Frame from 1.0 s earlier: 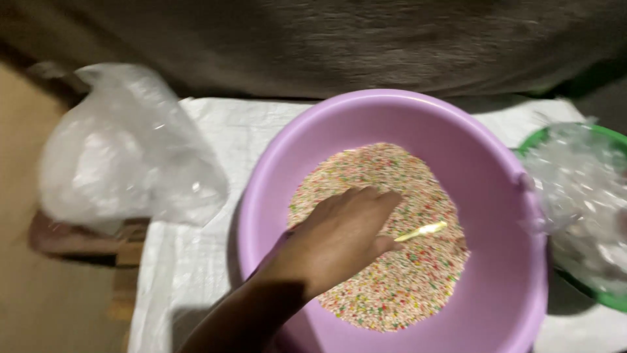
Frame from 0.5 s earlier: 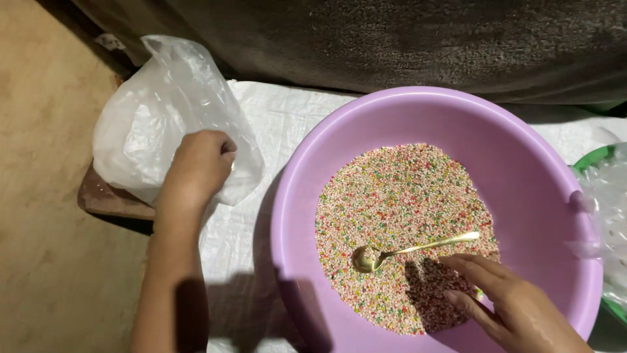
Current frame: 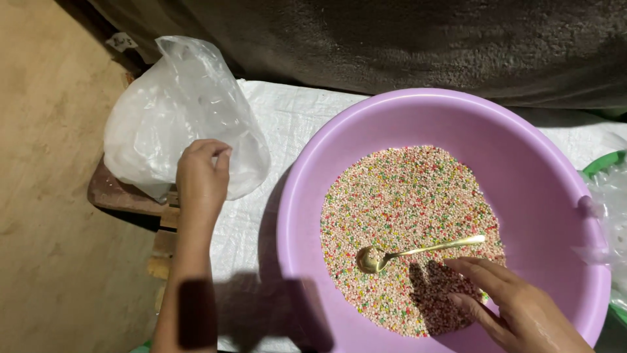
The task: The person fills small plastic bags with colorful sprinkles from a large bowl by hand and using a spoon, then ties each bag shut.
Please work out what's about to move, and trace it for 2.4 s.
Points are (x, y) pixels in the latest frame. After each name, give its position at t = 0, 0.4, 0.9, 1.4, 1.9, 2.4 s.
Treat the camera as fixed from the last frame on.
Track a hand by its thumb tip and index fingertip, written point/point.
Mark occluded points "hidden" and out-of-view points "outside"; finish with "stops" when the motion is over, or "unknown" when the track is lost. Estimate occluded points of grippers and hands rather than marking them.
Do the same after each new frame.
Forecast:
small clear plastic bag: hidden hidden hidden (306, 143) (367, 178) (404, 199)
left hand: (223, 153)/(230, 152) (233, 132)/(227, 131) (242, 143)/(244, 144) (304, 134)/(293, 137) (445, 277)/(445, 264) (419, 215)/(408, 216)
right hand: (456, 300)/(445, 264) (456, 301)/(444, 264) (456, 299)/(445, 265) (458, 306)/(422, 256) (436, 195)/(406, 215) (430, 223)/(422, 208)

